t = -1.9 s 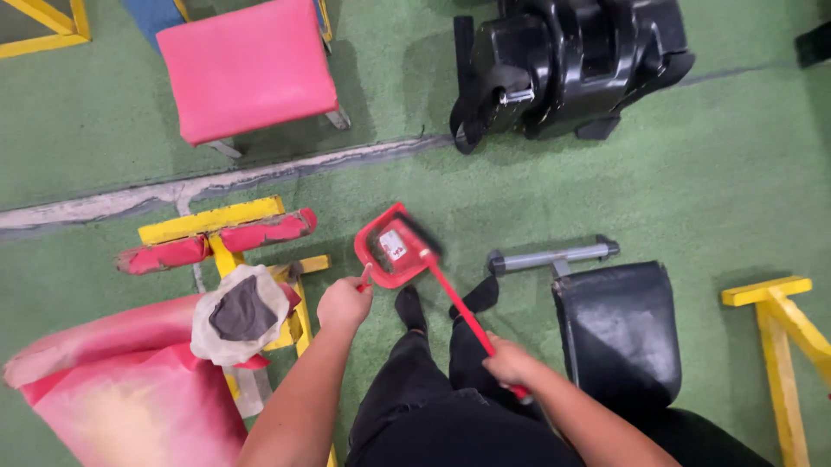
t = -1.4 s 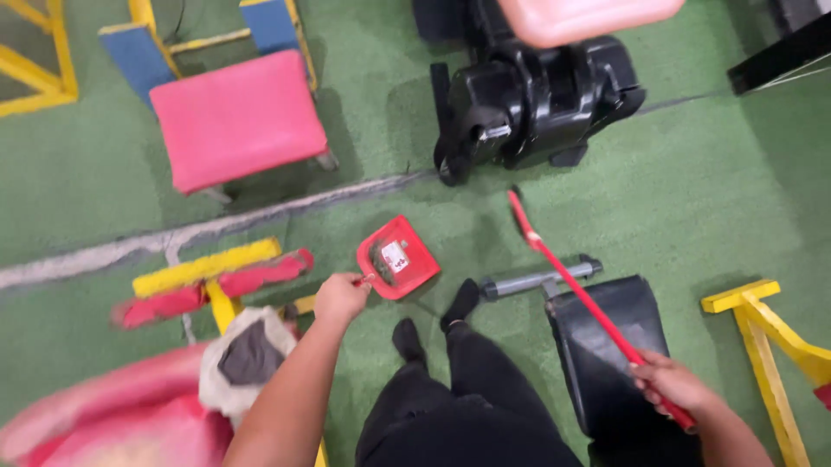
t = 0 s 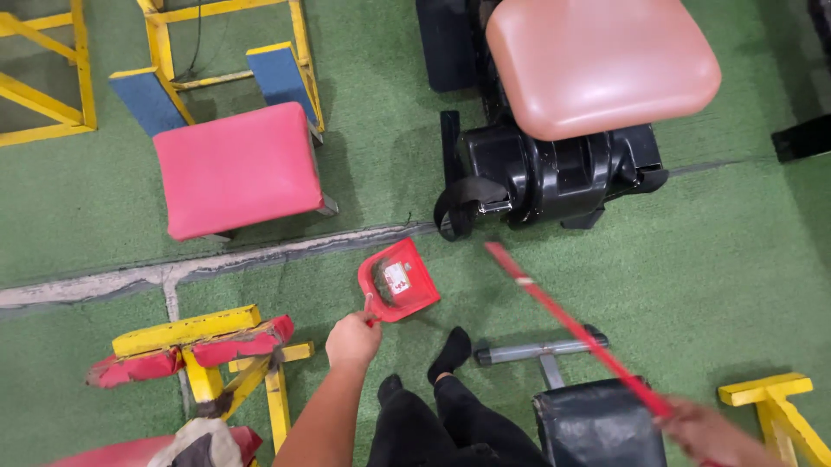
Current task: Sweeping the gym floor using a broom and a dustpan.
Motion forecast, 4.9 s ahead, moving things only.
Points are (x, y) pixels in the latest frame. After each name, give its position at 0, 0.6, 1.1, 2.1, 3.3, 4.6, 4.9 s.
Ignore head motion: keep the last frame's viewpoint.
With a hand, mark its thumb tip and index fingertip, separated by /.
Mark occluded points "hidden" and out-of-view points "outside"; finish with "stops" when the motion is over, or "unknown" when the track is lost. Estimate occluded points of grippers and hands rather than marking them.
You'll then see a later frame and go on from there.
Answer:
red long-handled dustpan: (397, 282) (402, 287) (383, 234) (327, 164) (328, 154) (327, 187) (322, 190)
red broom with black bristles: (578, 331) (476, 331) (484, 255) (415, 177) (375, 134) (398, 43) (375, 121)
left hand: (377, 322)/(374, 317) (379, 315)/(373, 315) (328, 294)/(321, 292) (326, 196)/(323, 200) (338, 192)/(335, 200) (343, 245)/(337, 251) (348, 230)/(343, 236)
right hand: (664, 428)/(655, 413) (508, 389)/(508, 371) (530, 330)/(529, 300) (471, 196)/(469, 190) (432, 149)/(417, 138) (446, 47)/(441, 46) (420, 144)/(417, 138)

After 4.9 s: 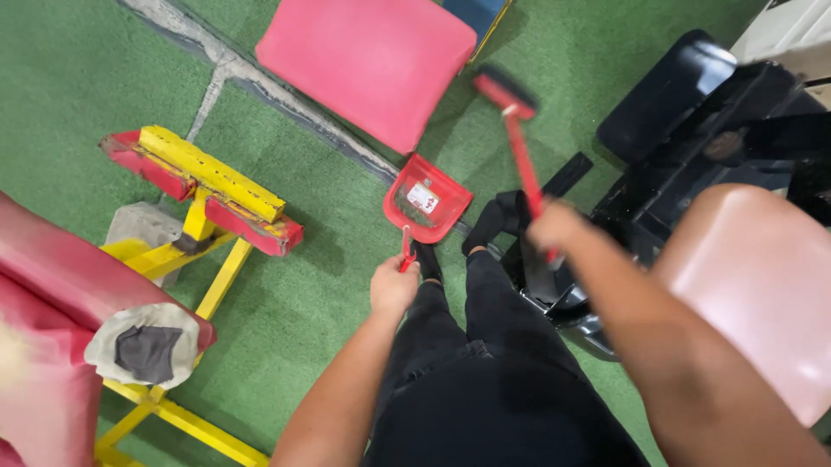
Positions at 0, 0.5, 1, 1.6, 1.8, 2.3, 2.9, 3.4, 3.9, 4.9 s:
red long-handled dustpan: (425, 201) (417, 208) (419, 213) (502, 164) (531, 117) (562, 84) (556, 99) (566, 42) (561, 22) outside
red broom with black bristles: (525, 166) (583, 186) (508, 223) (670, 151) (731, 70) (701, 10) (658, 152) (690, 59) (585, 147) outside
left hand: (415, 263)/(405, 255) (395, 276)/(389, 267) (412, 281)/(409, 269) (460, 234)/(457, 222) (499, 178)/(495, 173) (545, 133)/(540, 131) (532, 138)/(528, 137) (520, 100)/(517, 92) (538, 79)/(533, 71) outside
right hand: (539, 230)/(541, 217) (625, 239)/(623, 203) (550, 281)/(542, 249) (709, 219)/(703, 221) (753, 130)/(746, 112) (683, 81)/(681, 80) (686, 249)/(692, 218) (664, 134)/(664, 125) (580, 226)/(596, 211) outside

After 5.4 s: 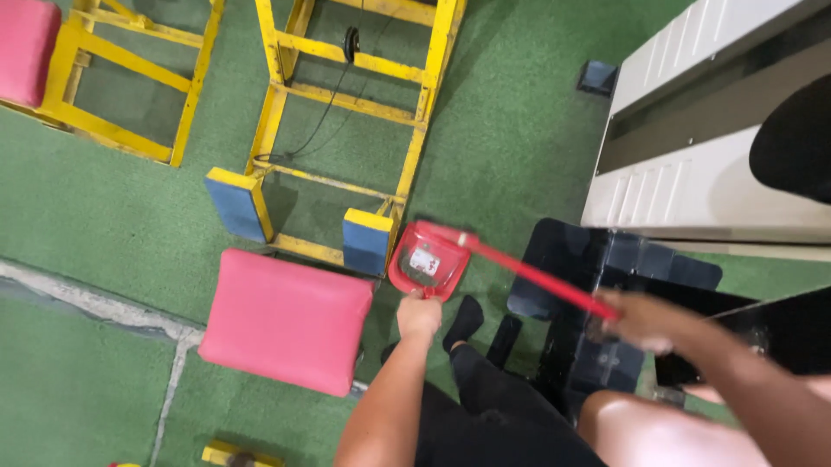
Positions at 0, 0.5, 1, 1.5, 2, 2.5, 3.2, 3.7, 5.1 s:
red long-handled dustpan: (427, 263) (432, 263) (433, 271) (436, 279) (435, 283) (437, 282) (506, 164) (480, 83) (481, 53)
red broom with black bristles: (536, 276) (502, 274) (535, 285) (503, 221) (545, 245) (519, 313) (596, 181) (599, 129) (545, 149)
left hand: (435, 298)/(431, 296) (446, 303)/(435, 295) (418, 321)/(418, 312) (427, 349)/(426, 342) (435, 329)/(438, 324) (438, 334)/(440, 329) (460, 231)/(456, 220) (456, 127)/(451, 116) (462, 106)/(458, 96)
right hand: (603, 327)/(593, 288) (536, 342)/(535, 312) (584, 357)/(586, 322) (528, 275)/(531, 252) (614, 305)/(599, 270) (583, 367)/(570, 341) (615, 287)/(614, 282) (592, 193)/(607, 184) (546, 221)/(558, 204)

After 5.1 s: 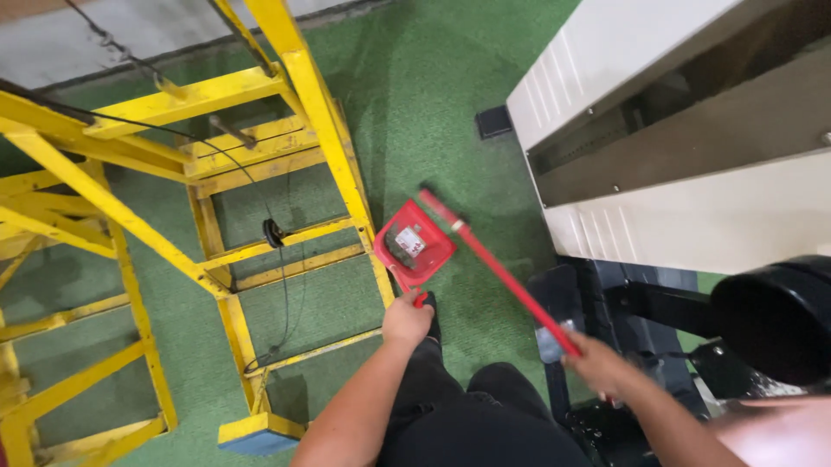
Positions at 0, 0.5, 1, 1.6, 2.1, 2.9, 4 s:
red long-handled dustpan: (413, 245) (408, 246) (396, 232) (385, 214) stops
red broom with black bristles: (514, 285) (486, 299) (454, 176) (455, 191) (436, 150) (458, 198) (478, 145)
left hand: (428, 308)/(416, 290) (417, 312)/(406, 294) (397, 287)/(393, 281) (419, 243)/(413, 243) (412, 241)/(398, 240) stops
right hand: (560, 364)/(556, 331) (516, 363)/(517, 329) (507, 255)/(512, 219) (510, 185)/(510, 183) (479, 160)/(495, 163) (505, 188)/(499, 186) (549, 144)/(551, 146)

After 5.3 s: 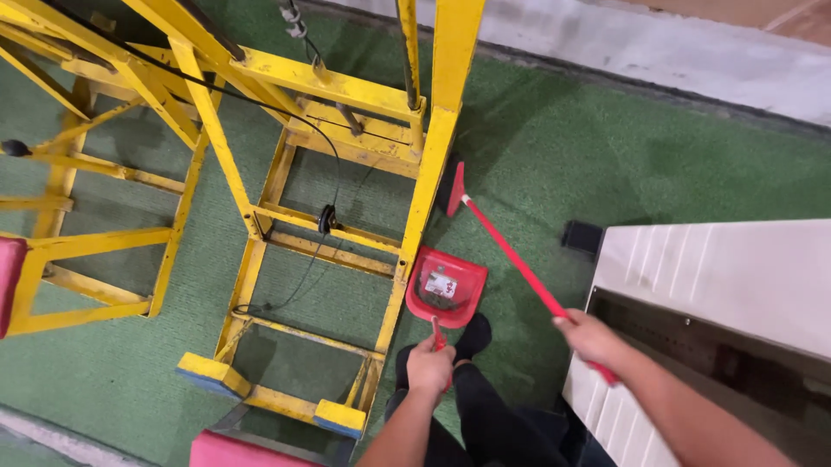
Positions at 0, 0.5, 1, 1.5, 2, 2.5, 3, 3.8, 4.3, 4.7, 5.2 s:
red long-handled dustpan: (444, 288) (447, 290) (448, 292) (444, 290) (450, 293) (459, 280) stops
red broom with black bristles: (519, 263) (522, 221) (554, 203) (507, 301) (530, 192) (498, 215) (526, 231) (524, 228) (505, 341) (495, 246) (519, 284)
right hand: (557, 320)/(559, 320) (559, 278)/(562, 275) (603, 273)/(599, 241) (563, 360)/(566, 347) (550, 238)/(556, 233) (500, 265)/(505, 245) (539, 274)/(539, 254) (529, 270)/(532, 253) (528, 396)/(530, 357) (497, 302)/(505, 278) (534, 344)/(539, 307)

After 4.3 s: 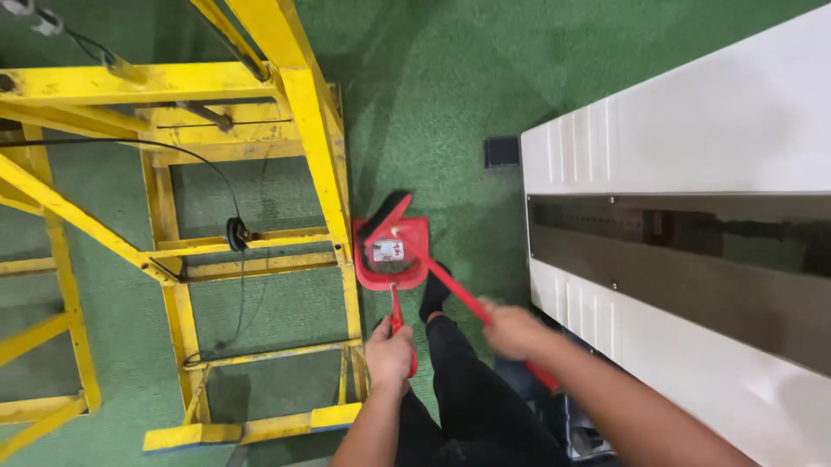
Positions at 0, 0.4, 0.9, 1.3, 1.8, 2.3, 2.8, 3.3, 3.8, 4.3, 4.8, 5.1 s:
red long-handled dustpan: (391, 254) (391, 251) (387, 253) (389, 253) (389, 252) (388, 257) (392, 266) (394, 261) (395, 272) (392, 280) (377, 309) (374, 316)
red broom with black bristles: (454, 287) (412, 196) (447, 226) (430, 273) (412, 183) (475, 248) (443, 256) (432, 168) (480, 267) (463, 287) (507, 256) (529, 223)
left hand: (406, 325)/(393, 311) (405, 327)/(390, 314) (407, 325)/(394, 311) (403, 328)/(387, 314) (400, 330)/(384, 316) (410, 356)/(394, 338) (425, 343)/(407, 330) (421, 343)/(404, 330) (423, 342)/(408, 330) (426, 344)/(416, 330) (409, 392)/(395, 372) (415, 383)/(400, 362)
right hand: (493, 329)/(484, 291) (434, 252)/(434, 224) (482, 279)/(475, 241) (480, 327)/(462, 291) (438, 240)/(443, 205) (505, 289)/(499, 253) (489, 310)/(474, 274) (470, 222)/(460, 183) (529, 308)/(508, 272) (500, 321)/(480, 285) (553, 278)/(558, 269) (579, 241)/(587, 238)

